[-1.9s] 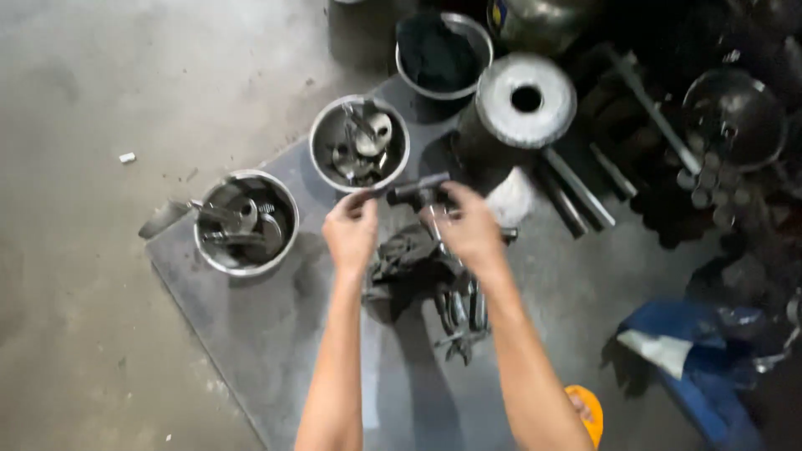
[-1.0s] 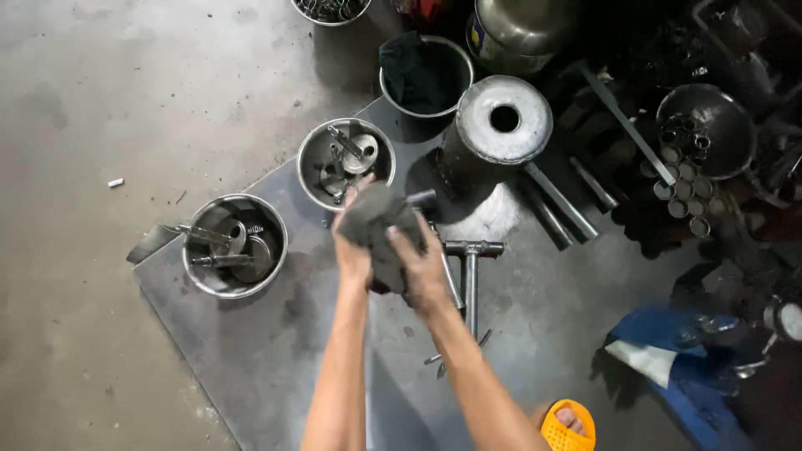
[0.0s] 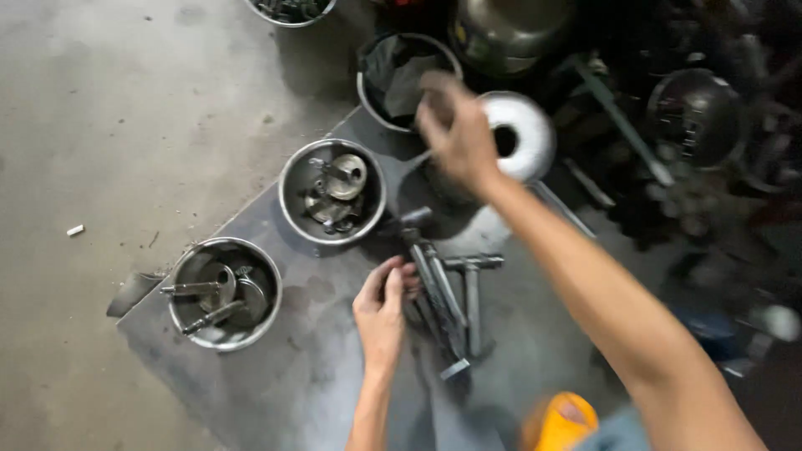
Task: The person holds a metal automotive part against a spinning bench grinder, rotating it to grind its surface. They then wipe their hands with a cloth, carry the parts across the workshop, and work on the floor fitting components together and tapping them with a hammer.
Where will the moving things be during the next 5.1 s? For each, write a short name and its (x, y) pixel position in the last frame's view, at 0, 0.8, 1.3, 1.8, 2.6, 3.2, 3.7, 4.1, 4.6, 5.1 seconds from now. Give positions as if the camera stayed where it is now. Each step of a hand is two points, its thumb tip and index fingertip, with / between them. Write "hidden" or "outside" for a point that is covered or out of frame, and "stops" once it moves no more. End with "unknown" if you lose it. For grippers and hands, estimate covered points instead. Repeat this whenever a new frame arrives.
left hand: (396, 277)/(400, 263) outside unknown

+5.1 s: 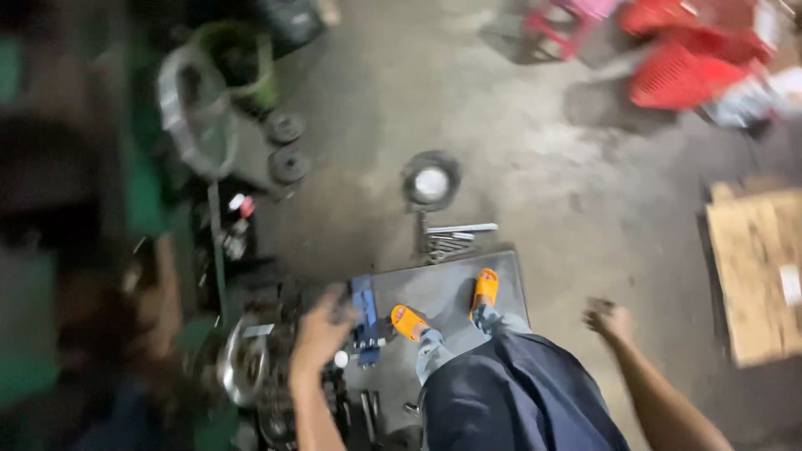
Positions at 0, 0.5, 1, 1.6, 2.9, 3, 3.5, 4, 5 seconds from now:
steel clutch drum with shaft: hidden hidden hidden hidden (649, 110) (670, 89) (715, 42) (641, 133) outside
left hand: (348, 316)/(338, 294) (587, 233)/(589, 224) (711, 201)/(690, 206) (742, 81)/(737, 87) (737, 49)/(733, 44) (738, 49)/(734, 45) (733, 33)/(699, 40) (628, 133)/(628, 133) outside
right hand: (590, 299)/(591, 305) (623, 393)/(614, 402) (716, 214)/(698, 216) (793, 82)/(780, 87) (664, 105)/(665, 103) (684, 89)/(680, 85) (728, 50)/(722, 54) (654, 91)/(650, 80) outside

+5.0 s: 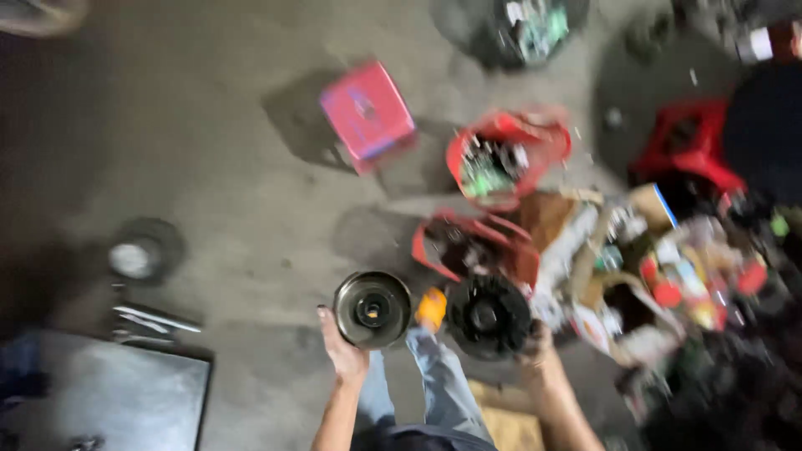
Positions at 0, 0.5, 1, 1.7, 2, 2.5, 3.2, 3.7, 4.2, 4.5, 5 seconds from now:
steel clutch drum with shaft: (372, 309) (197, 243) outside outside outside outside outside outside outside outside outside
black clutch shoe plate: (489, 317) (336, 254) (89, 57) outside outside outside outside outside outside outside outside
left hand: (320, 311)/(350, 296) (138, 262)/(172, 232) outside outside outside outside outside outside outside outside outside
right hand: (510, 332)/(488, 303) (312, 208)/(297, 193) outside outside outside outside outside outside outside outside outside

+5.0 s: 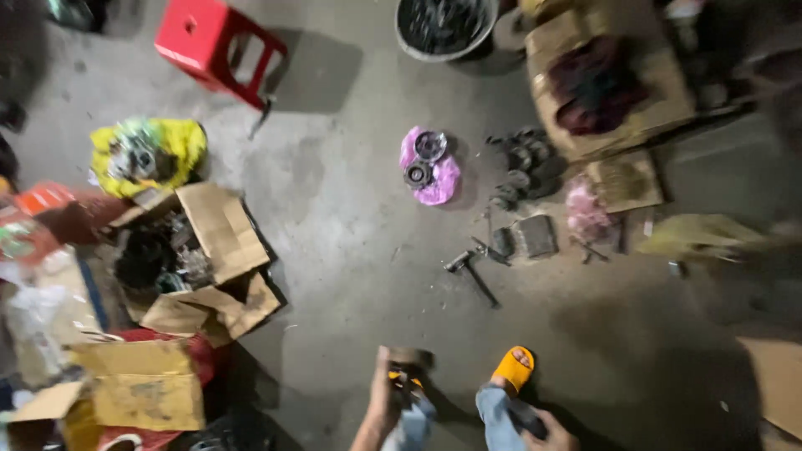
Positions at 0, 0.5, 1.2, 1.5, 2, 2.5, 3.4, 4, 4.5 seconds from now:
steel clutch drum with shaft: (405, 372) (398, 323) (378, 281) (374, 227) (360, 226) (360, 228) (360, 236) stops
black clutch shoe plate: (529, 420) (432, 279) (363, 214) stops
dark round clutch hub assembly: (419, 174) (419, 174) (419, 174) (419, 174) (419, 174) (427, 161) (425, 290) (420, 286) (420, 286)
steel hammer with pipe handle: (471, 273) (471, 273) (471, 273) (471, 273) (471, 273) (471, 273) (471, 273) (479, 249) (472, 248)
left hand: (380, 348)/(401, 355) (401, 314)/(397, 321) (382, 291)/(363, 265) (367, 228)/(362, 214) (357, 233)/(353, 230) (356, 235)/(354, 234) (392, 265)/(382, 248) (416, 301)/(406, 284) (414, 307)/(404, 285)
right hand: (525, 428)/(529, 404) (439, 279)/(444, 272) (480, 246)/(477, 238) (544, 301)/(541, 289) (468, 220)/(472, 220) (419, 172)/(437, 150) (434, 304)/(428, 278) (473, 255)/(478, 244) (514, 237)/(520, 227)

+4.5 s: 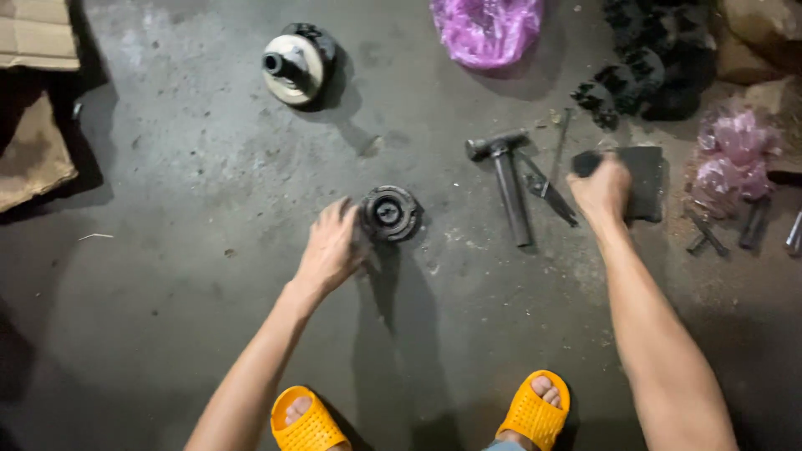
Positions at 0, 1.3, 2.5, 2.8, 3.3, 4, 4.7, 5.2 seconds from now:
dark round clutch hub assembly: (390, 213) (421, 237) (432, 237) (431, 241) (423, 239) (425, 239) (425, 240) (433, 248)
stubby black-handled screwdriver: (586, 164) (431, 222) (470, 215) (466, 216) (468, 216) (458, 224) (439, 226) (432, 223)
left hand: (364, 255)/(357, 206) (433, 256)/(401, 222) (419, 221)/(422, 217) (419, 226)/(419, 221) (380, 196)/(378, 187) (421, 275)/(409, 213) (426, 274)/(409, 218) (430, 230)/(423, 226)
right hand: (571, 181)/(589, 165) (439, 227)/(433, 218) (471, 220)/(473, 216) (471, 226)/(473, 218) (469, 226)/(471, 224) (461, 227)/(462, 222) (445, 233)/(444, 226) (462, 240)/(444, 226)

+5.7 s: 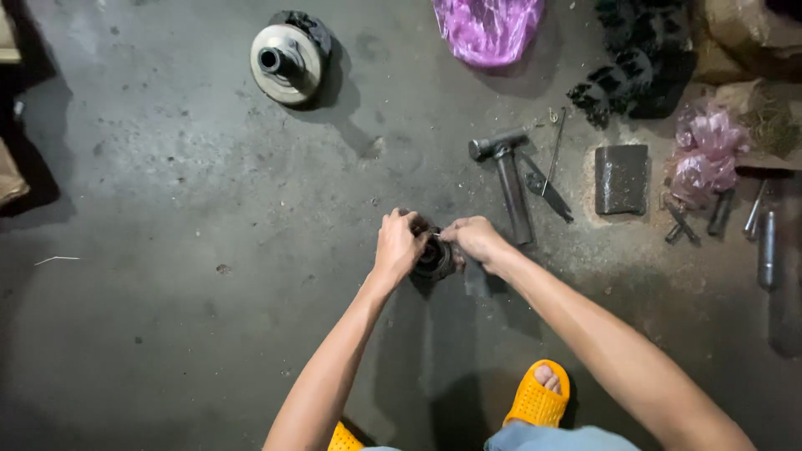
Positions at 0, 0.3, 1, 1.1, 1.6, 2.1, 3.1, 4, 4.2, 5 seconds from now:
dark round clutch hub assembly: (430, 253) (436, 251) (427, 252) (427, 252) (420, 236) (420, 236) (429, 241) stops
steel hammer with pipe handle: (508, 179) (508, 179) (508, 179) (508, 179) (508, 179) (508, 179) (508, 179) (508, 179) (508, 179) (493, 222)
stubby black-handled screwdriver: (442, 234) (471, 219) (462, 233) (463, 231) (472, 240) (447, 231) (436, 217) (566, 192) (574, 175) (578, 199)
left hand: (427, 235)/(421, 229) (426, 240)/(428, 233) (376, 219)/(379, 204) (388, 232)/(392, 205) (438, 266)/(396, 218) (429, 270)/(399, 219) (427, 226)/(417, 220) (426, 229)/(424, 227) (423, 230)/(423, 224) (434, 283)/(410, 218)
right hand: (445, 234)/(444, 238) (464, 225)/(466, 226) (466, 235)/(463, 232) (466, 236)/(463, 233) (464, 241)/(464, 228) (448, 233)/(450, 233) (449, 236)/(439, 228) (547, 191)/(557, 189) (548, 181)/(564, 171) (482, 242)/(484, 227)

